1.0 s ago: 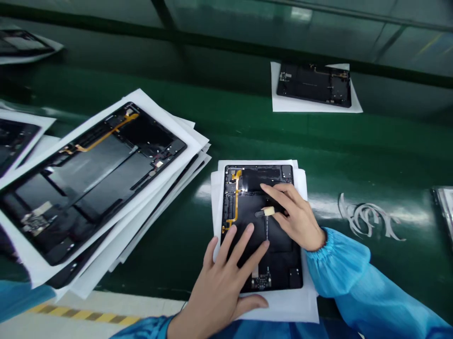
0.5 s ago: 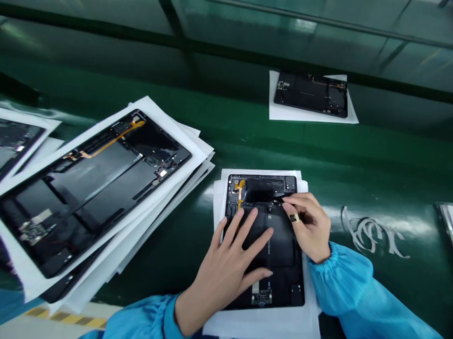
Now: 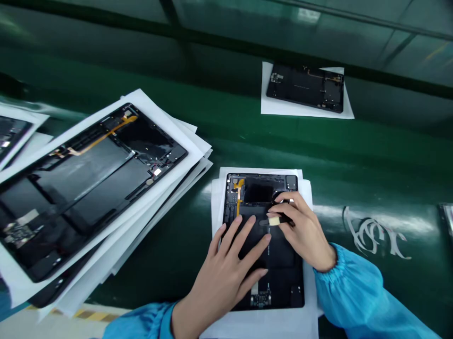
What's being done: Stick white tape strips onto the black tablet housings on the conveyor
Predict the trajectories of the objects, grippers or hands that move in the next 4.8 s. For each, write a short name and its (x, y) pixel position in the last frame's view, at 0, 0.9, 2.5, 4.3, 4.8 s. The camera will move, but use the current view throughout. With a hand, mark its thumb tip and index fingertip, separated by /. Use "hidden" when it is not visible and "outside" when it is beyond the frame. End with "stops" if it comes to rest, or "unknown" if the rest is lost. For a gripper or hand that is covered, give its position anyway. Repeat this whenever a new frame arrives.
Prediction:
black tweezers with cream tape wrap: (275, 220) (272, 215) (305, 234) (322, 227) (345, 239)
black tablet housing on white sheet: (263, 239) (263, 239) (269, 250) hidden (111, 62)
black tablet housing on white sheet: (306, 89) (306, 89) (306, 89) hidden (276, 182)
left hand: (267, 269)/(269, 239) (262, 261)/(269, 235) (214, 266)/(217, 274) unknown
right hand: (283, 217)/(268, 213) (281, 213)/(266, 210) (308, 234)/(302, 218) (318, 225)/(310, 218) (346, 217)/(324, 225)

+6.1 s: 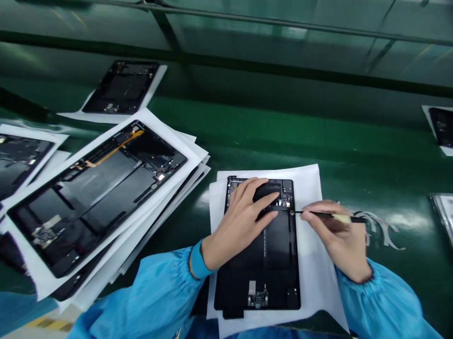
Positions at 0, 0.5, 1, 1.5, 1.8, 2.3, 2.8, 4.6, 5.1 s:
black tweezers with cream tape wrap: (333, 217) (326, 225) (335, 222) (322, 219) (322, 219) (334, 221) (271, 202) (406, 253) (297, 247)
left hand: (274, 211)/(281, 196) (279, 206)/(281, 209) (277, 205)/(278, 209) (276, 206)/(277, 209) (275, 206)/(276, 209) (278, 206)/(281, 202) (239, 249)/(243, 249) unknown
right hand: (312, 216)/(313, 218) (304, 215)/(300, 218) (306, 215)/(307, 215) (299, 213)/(297, 215) (300, 213)/(297, 215) (320, 215)/(315, 216) (267, 204)/(266, 200) (409, 253)/(396, 232) (272, 250)/(276, 247)

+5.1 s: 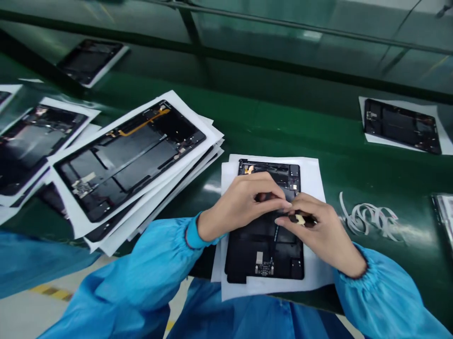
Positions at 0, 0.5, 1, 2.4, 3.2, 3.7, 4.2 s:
black tweezers with cream tape wrap: (300, 219) (287, 203) (281, 204) (280, 205) (279, 205) (300, 196) (300, 194)
left hand: (292, 204)/(286, 200) (270, 304)/(274, 262) (272, 315)/(275, 263) (270, 289)/(276, 260) (269, 316)/(276, 242) (273, 252)/(277, 204) (262, 203)/(265, 188)
right hand: (277, 220)/(281, 219) (280, 202)/(276, 202) (285, 202)/(274, 200) (283, 202)/(273, 201) (281, 201)/(271, 198) (296, 187)/(295, 176) (298, 184)/(295, 180)

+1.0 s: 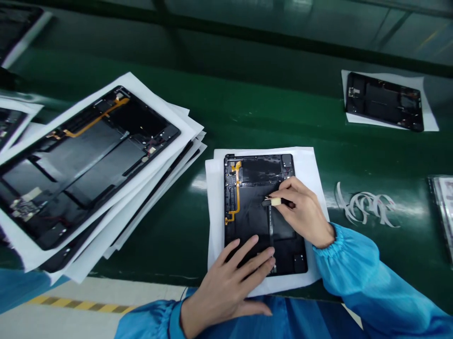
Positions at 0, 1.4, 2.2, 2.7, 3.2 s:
black tweezers with cream tape wrap: (276, 202) (275, 202) (274, 203) (296, 193) (296, 190)
left hand: (272, 316)/(273, 262) (269, 289)/(274, 260) (270, 317)/(272, 242) (270, 253)/(271, 202) (255, 202)/(258, 185)
right hand: (280, 198)/(268, 198) (278, 199)/(267, 199) (275, 199)/(265, 196) (291, 182)/(289, 171) (293, 179)/(289, 175)

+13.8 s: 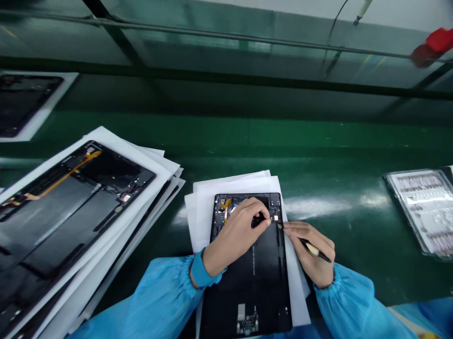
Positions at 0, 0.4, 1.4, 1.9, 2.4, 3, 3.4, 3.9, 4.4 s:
black tweezers with cream tape wrap: (309, 247) (268, 216) outside (287, 298) (360, 239) (287, 314) (282, 327) (276, 322) (271, 321)
white tape backing strip: hidden hidden (250, 314) (269, 292) (337, 215) (329, 222) stops
left hand: (266, 219)/(270, 222) (225, 240)/(229, 238) (254, 307)/(263, 309) outside outside (261, 222)/(259, 222) stops
right hand: (291, 235)/(286, 235) (272, 214)/(262, 205) (279, 327)/(257, 302) (292, 278)/(278, 268) (359, 236)/(348, 226) (294, 294)/(269, 280) (285, 306)/(267, 291) (276, 304)/(263, 285) (281, 303)/(262, 283)

